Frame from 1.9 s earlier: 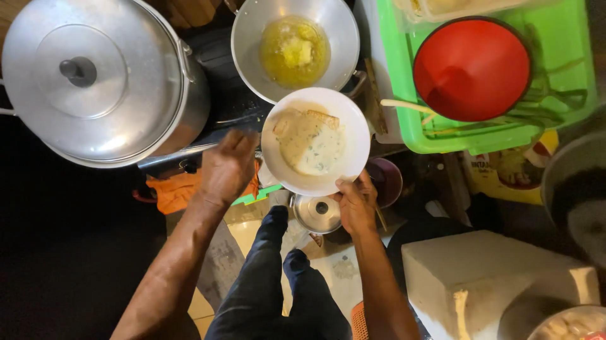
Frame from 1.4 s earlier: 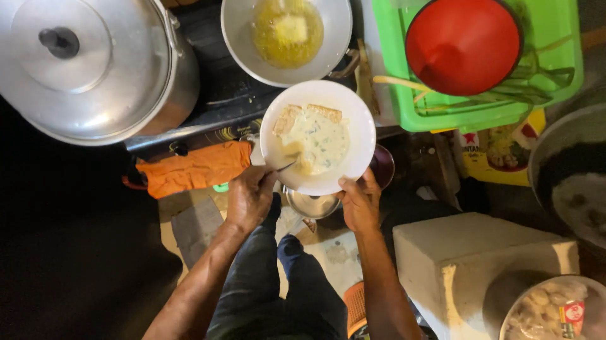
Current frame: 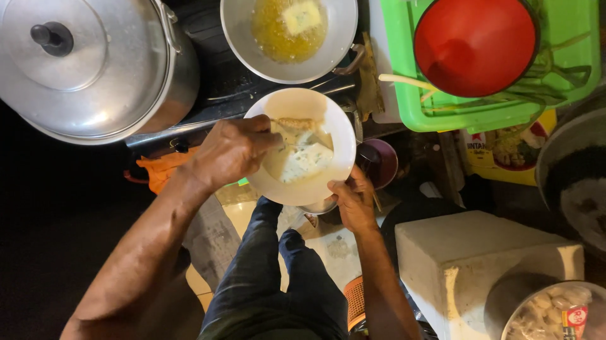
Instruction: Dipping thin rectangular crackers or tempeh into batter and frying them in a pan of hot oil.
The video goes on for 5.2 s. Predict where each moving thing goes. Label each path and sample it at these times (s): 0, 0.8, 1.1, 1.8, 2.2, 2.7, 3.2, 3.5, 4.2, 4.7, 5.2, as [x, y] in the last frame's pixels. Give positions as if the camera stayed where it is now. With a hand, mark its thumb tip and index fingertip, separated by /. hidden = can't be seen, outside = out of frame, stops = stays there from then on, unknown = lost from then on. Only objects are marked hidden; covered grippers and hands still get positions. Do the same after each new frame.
white batter bowl: [298, 146] [298, 152] [301, 149] [307, 142] [308, 142] [325, 130] [329, 129] [325, 124] [315, 137] stops
metal fork: [281, 139] [271, 155] [266, 149] [273, 166] [272, 167] [265, 103] [261, 55] [248, 61] [278, 135] [270, 155] [286, 153]
battered tempeh slice: [308, 159] [301, 162] [303, 156] [310, 151] [305, 151] [296, 72] [281, 41] [292, 25] stops
battered tempeh slice: [296, 125] [296, 129] [300, 125] [311, 120] [311, 121] [329, 110] [332, 108] [329, 104] [316, 111] [321, 125] [324, 131]
battered tempeh slice: hidden [266, 138] [268, 134] [275, 125] [276, 124] [295, 115] [301, 112] [298, 106] [284, 122] stops
left hand: [261, 150]/[278, 140] [251, 159]/[253, 152] [245, 156]/[252, 148] [258, 174]/[257, 171] [257, 172]/[258, 171] [247, 114]/[250, 112] [256, 68]/[257, 61] [235, 69]/[234, 65] [266, 154]/[276, 136] [257, 167]/[258, 163] [275, 163]/[274, 160]
right hand: [333, 182]/[334, 161] [333, 185]/[334, 163] [336, 183]/[336, 161] [336, 185]/[342, 162] [335, 183]/[339, 159] [346, 167]/[351, 150] [349, 166]/[353, 151] [346, 161]/[350, 144] [344, 172]/[344, 156] [343, 182]/[348, 160] [338, 187]/[348, 167]

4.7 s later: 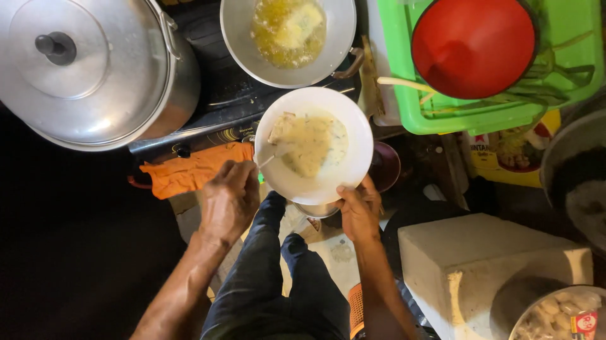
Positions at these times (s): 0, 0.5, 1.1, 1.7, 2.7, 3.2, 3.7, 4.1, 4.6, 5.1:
white batter bowl: [313, 145] [310, 145] [307, 148] [305, 144] [303, 129] [313, 115] [323, 109] [325, 124] [323, 110] [325, 122]
metal fork: [267, 161] [283, 159] [277, 160] [267, 155] [285, 150] [280, 125] [258, 66] [264, 79] [273, 99] [271, 129]
battered tempeh slice: [317, 130] [321, 136] [316, 138] [301, 130] [317, 121] [313, 93] [287, 24] [278, 9] stops
battered tempeh slice: [282, 128] [278, 127] [276, 133] [275, 129] [272, 113] [283, 100] [295, 94] [299, 107] [296, 91] [302, 113]
left hand: [254, 173]/[255, 170] [272, 169]/[271, 166] [261, 168]/[265, 166] [251, 167]/[251, 167] [273, 163]/[275, 162] [264, 132]/[268, 133] [248, 75]/[249, 76] [250, 34]/[252, 28] [255, 110]/[254, 107] [266, 142]/[267, 135]
right hand: [342, 187]/[346, 164] [336, 192]/[347, 171] [335, 189]/[342, 166] [335, 185]/[339, 162] [327, 169]/[334, 147] [335, 155]/[341, 135] [343, 147]/[347, 129] [345, 159]/[348, 143] [340, 150]/[346, 132] [340, 165]/[348, 145]

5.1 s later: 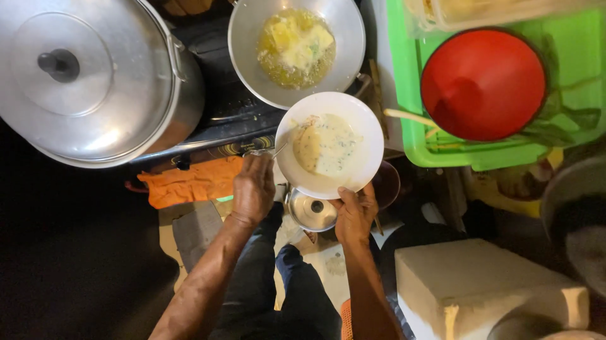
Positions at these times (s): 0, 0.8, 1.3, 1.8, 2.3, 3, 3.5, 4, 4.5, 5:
white batter bowl: [329, 145] [332, 154] [328, 152] [330, 150] [328, 146] [345, 146] [345, 153] [341, 146] [285, 195] [192, 278]
metal fork: [275, 151] [290, 166] [286, 159] [285, 158] [289, 151] [278, 96] [280, 68] [269, 99] [246, 227] [153, 325]
battered tempeh slice: [307, 135] [313, 145] [311, 139] [318, 130] [323, 124] [308, 68] [300, 64] [300, 64] hidden hidden
left hand: [269, 164]/[271, 157] [279, 174]/[281, 176] [274, 166]/[277, 166] [274, 168]/[276, 167] [279, 160]/[280, 160] [267, 104]/[270, 107] [274, 77]/[274, 72] [256, 108]/[260, 111] [236, 248]/[234, 241] outside
right hand: [342, 189]/[352, 169] [333, 202]/[349, 183] [336, 200]/[350, 179] [337, 196]/[349, 177] [338, 191]/[350, 173] [354, 190]/[362, 174] [357, 192]/[364, 178] [356, 186]/[362, 169] [321, 227]/[322, 204] [239, 282]/[226, 262]

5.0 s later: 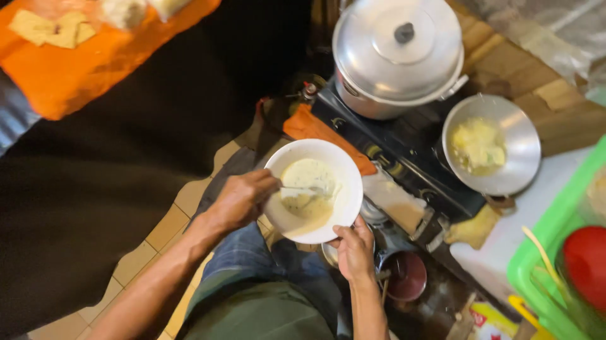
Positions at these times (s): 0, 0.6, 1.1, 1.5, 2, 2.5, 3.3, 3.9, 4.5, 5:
white batter bowl: [312, 191] [71, 87] outside outside outside outside outside outside outside outside
metal fork: [294, 189] outside outside outside outside outside outside outside outside outside
left hand: [268, 200]/[282, 188] [108, 132]/[108, 130] outside outside outside outside outside outside outside outside
right hand: [338, 227]/[339, 207] [202, 159]/[210, 138] [96, 111]/[111, 94] [77, 92]/[92, 77] [80, 91]/[99, 78] [85, 89]/[102, 78] [16, 60]/[31, 49] outside outside outside

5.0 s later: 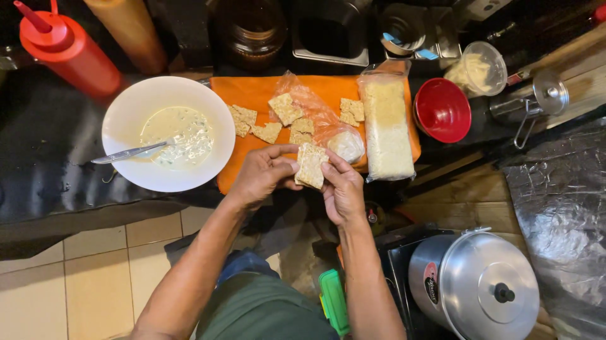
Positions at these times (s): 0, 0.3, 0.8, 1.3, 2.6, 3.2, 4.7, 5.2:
thin raw tempeh slice: [312, 165] [313, 163] [305, 158] [310, 155] [314, 163] [303, 167] [324, 173] [317, 176]
thin raw tempeh slice: [306, 161] [308, 163] [301, 159] [306, 155] [308, 162] [298, 167] [318, 171] [311, 175]
left hand: [294, 165]/[300, 151] [298, 174]/[297, 139] [296, 166]/[293, 133] [297, 170]/[301, 139] [302, 169]/[307, 138] [295, 164]/[304, 138] [312, 175]/[317, 158] [308, 173]/[313, 155]
right hand: [325, 164]/[322, 150] [325, 165]/[319, 152] [317, 165]/[314, 150] [319, 163]/[318, 151] [312, 168]/[321, 152] [309, 169]/[308, 152] [332, 171]/[333, 157] [326, 173]/[327, 158]

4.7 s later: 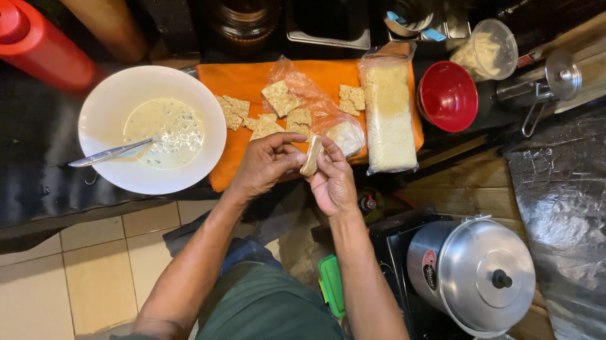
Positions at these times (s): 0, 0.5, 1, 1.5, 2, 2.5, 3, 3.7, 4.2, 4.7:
thin raw tempeh slice: [312, 156] [305, 159] [297, 160] [298, 148] [296, 153] [295, 148] [294, 146] [303, 97] [299, 74] [299, 74]
thin raw tempeh slice: [308, 154] [301, 158] [289, 158] [287, 135] [288, 138] [284, 137] [280, 137] [259, 125] [267, 131] [267, 131]
left hand: [300, 158]/[305, 140] [296, 157]/[301, 138] [283, 151]/[288, 125] [284, 154]/[284, 116] [284, 152]/[286, 121] [279, 148]/[279, 120] [277, 146]/[276, 116] [256, 141]/[250, 109] [231, 196]/[233, 189] [236, 203]/[237, 194]
right hand: [322, 154]/[323, 139] [315, 157]/[316, 140] [302, 158]/[304, 141] [301, 153]/[308, 125] [306, 154]/[307, 134] [298, 150]/[305, 141] [303, 144]/[305, 141] [311, 94]/[316, 87] [310, 140]/[314, 138] [294, 136]/[295, 133]

